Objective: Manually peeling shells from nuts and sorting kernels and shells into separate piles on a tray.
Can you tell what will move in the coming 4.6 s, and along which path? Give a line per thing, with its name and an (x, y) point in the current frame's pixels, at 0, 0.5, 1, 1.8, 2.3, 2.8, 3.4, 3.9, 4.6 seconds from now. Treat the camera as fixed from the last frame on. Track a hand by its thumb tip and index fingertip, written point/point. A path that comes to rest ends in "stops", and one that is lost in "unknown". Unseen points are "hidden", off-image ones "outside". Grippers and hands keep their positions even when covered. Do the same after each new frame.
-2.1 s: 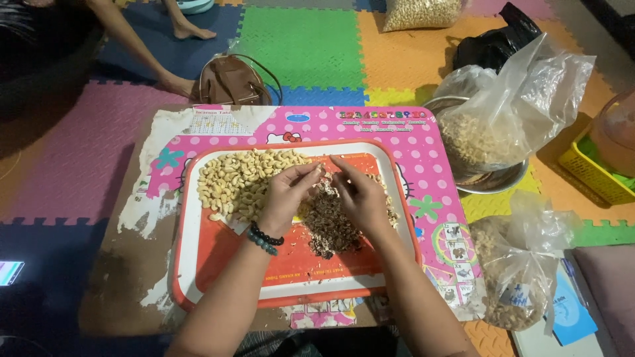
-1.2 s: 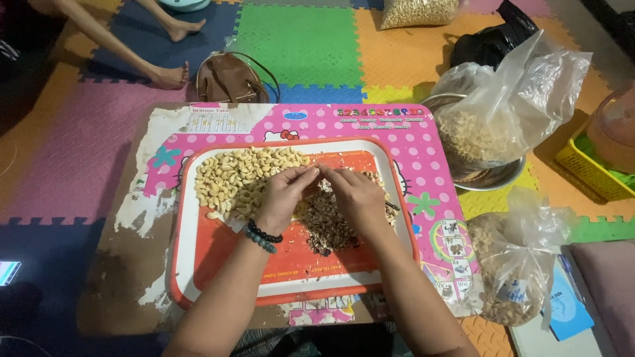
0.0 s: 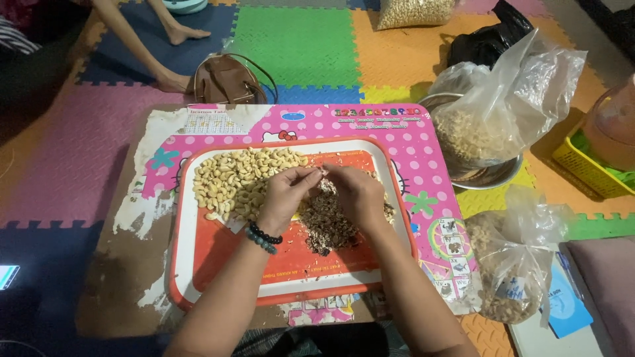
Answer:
small dark peeling knife: hidden hidden (362, 170) (348, 182) (346, 185) (355, 177) (381, 172) (358, 172) (356, 178)
left hand: (318, 175)/(316, 173) (328, 180)/(325, 171) (325, 200)/(327, 196) (319, 173)/(316, 167) (314, 176)/(313, 170) (312, 178)/(310, 173) (312, 175)/(316, 167) (327, 180)/(329, 172) (325, 176)/(327, 167)
right hand: (330, 174)/(325, 168) (327, 176)/(323, 167) (348, 167)/(350, 149) (328, 177)/(324, 163) (326, 179)/(323, 168) (344, 176)/(337, 161) (370, 182)/(374, 160) (333, 180)/(342, 152) (332, 175)/(346, 141)

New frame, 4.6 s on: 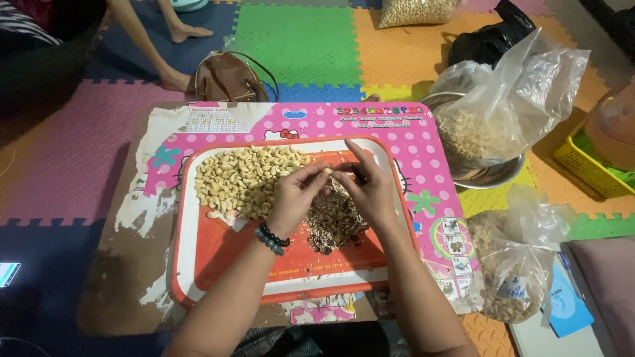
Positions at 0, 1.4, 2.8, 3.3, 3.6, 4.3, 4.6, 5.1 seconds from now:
small dark peeling knife: (357, 178) (347, 184) (347, 184) (350, 182) (353, 182) (354, 182) (376, 168) (392, 163)
cashew nut: (328, 171) (319, 165) (322, 166) (324, 169) (326, 172) (326, 173) (326, 171) (309, 160)
left hand: (326, 175)/(327, 166) (316, 169)/(317, 161) (320, 171)/(319, 164) (321, 173)/(321, 165) (324, 176)/(325, 167) (321, 176)/(324, 169) (320, 177)/(321, 169) (305, 167)/(307, 162)
right hand: (333, 174)/(347, 139) (328, 177)/(324, 164) (327, 175)/(325, 161) (331, 172)/(329, 161) (332, 173)/(328, 163) (332, 175)/(328, 165) (360, 163)/(359, 144) (383, 165)/(388, 142)

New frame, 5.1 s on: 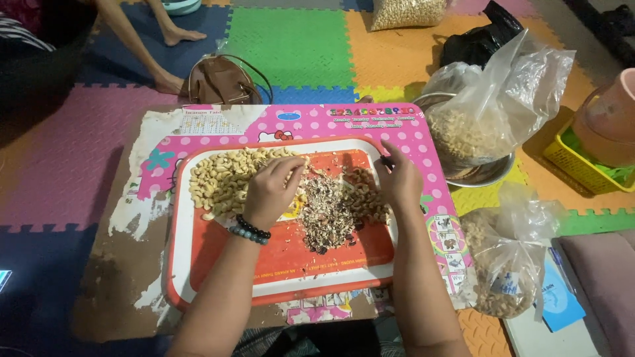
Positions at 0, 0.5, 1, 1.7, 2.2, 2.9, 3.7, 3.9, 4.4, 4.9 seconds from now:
small dark peeling knife: (387, 163) (350, 176) (352, 181) (342, 184) (346, 182) (351, 178) (368, 171) (371, 170) (379, 166) (373, 166)
left hand: (301, 168)/(303, 163) (319, 178)/(320, 171) (315, 172)/(311, 165) (318, 176)/(312, 164) (319, 175)/(313, 168) (322, 179)/(313, 167) (321, 181)/(312, 169) (323, 181)/(312, 169) (297, 167)/(297, 163) (316, 182)/(321, 175)
right hand: (378, 165)/(383, 142) (326, 179)/(328, 164) (334, 173)/(327, 157) (323, 180)/(319, 163) (325, 177)/(318, 169) (338, 171)/(333, 150) (327, 180)/(317, 173) (330, 178)/(321, 167) (373, 170)/(374, 152) (370, 174)/(367, 153)

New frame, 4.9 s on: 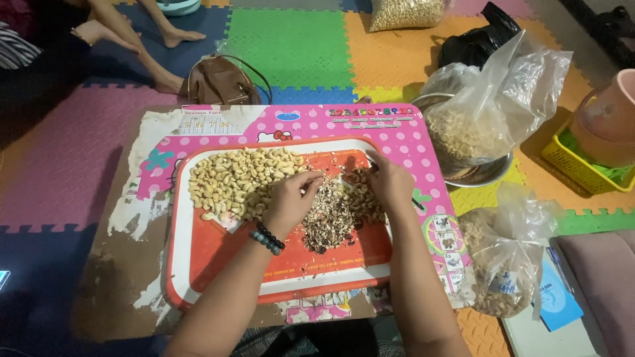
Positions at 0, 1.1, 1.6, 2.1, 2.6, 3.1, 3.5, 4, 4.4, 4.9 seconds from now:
small dark peeling knife: (374, 167) (345, 183) (346, 184) (341, 185) (343, 184) (344, 183) (341, 186) (348, 181) (353, 175) (345, 184)
left hand: (317, 181)/(323, 175) (313, 170)/(313, 161) (312, 170)/(313, 163) (314, 169)/(313, 162) (316, 170)/(313, 165) (313, 168)/(313, 163) (314, 169)/(314, 164) (314, 170)/(315, 162) (309, 167)/(316, 158) (314, 169)/(318, 165)
right hand: (372, 174)/(368, 153) (325, 177)/(322, 164) (325, 177)/(322, 164) (322, 179)/(319, 167) (327, 176)/(321, 171) (326, 176)/(322, 160) (326, 180)/(320, 169) (334, 174)/(327, 161) (342, 169)/(337, 156) (326, 177)/(322, 163)

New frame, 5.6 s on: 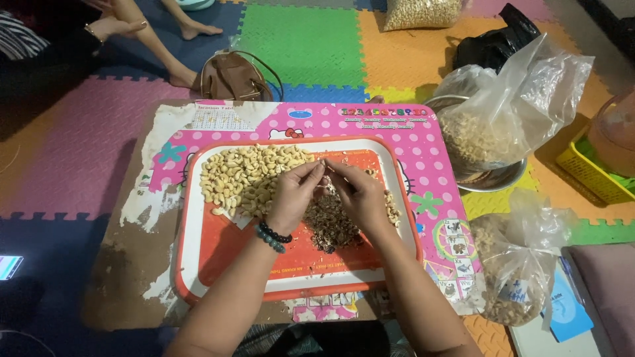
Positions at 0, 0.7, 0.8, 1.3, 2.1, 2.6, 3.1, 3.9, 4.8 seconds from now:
small dark peeling knife: (347, 184) (348, 183) (350, 182) (348, 184) (350, 182) (382, 172) (359, 175) (354, 178) (359, 176)
cashew nut: hidden hidden hidden hidden hidden hidden (338, 174) (325, 163) (332, 173)
left hand: (322, 166)/(325, 163) (326, 171)/(327, 166) (324, 169)/(325, 163) (326, 172)/(326, 167) (324, 171)/(324, 164) (308, 170)/(309, 158) (335, 181)/(335, 171) (320, 166)/(322, 161) (333, 179)/(330, 168)
right hand: (333, 176)/(328, 163) (333, 172)/(328, 166) (334, 172)/(331, 163) (332, 173)/(328, 168) (335, 176)/(331, 164) (376, 179)/(376, 157) (334, 183)/(346, 147) (337, 173)/(331, 158) (332, 176)/(346, 145)

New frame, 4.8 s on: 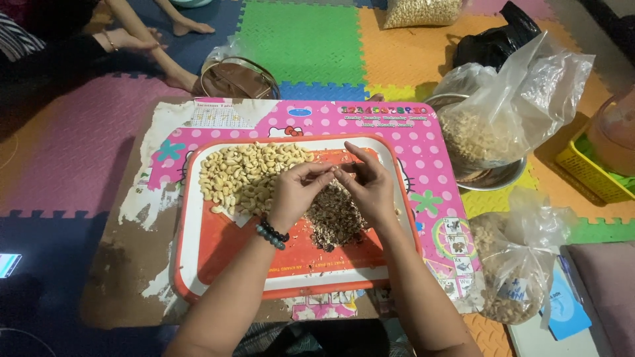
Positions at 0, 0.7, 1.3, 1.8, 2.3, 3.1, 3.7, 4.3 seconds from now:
left hand: (334, 176)/(330, 165) (334, 173)/(335, 164) (330, 176)/(331, 174) (329, 175)/(334, 172) (328, 170)/(330, 163) (328, 171)/(333, 163) (331, 170)/(330, 168) (324, 163)/(325, 163)
right hand: (333, 173)/(346, 142) (345, 164)/(367, 132) (335, 178)/(344, 142) (337, 179)/(341, 145) (341, 171)/(362, 132) (345, 167)/(374, 129) (335, 176)/(351, 137) (335, 171)/(360, 131)

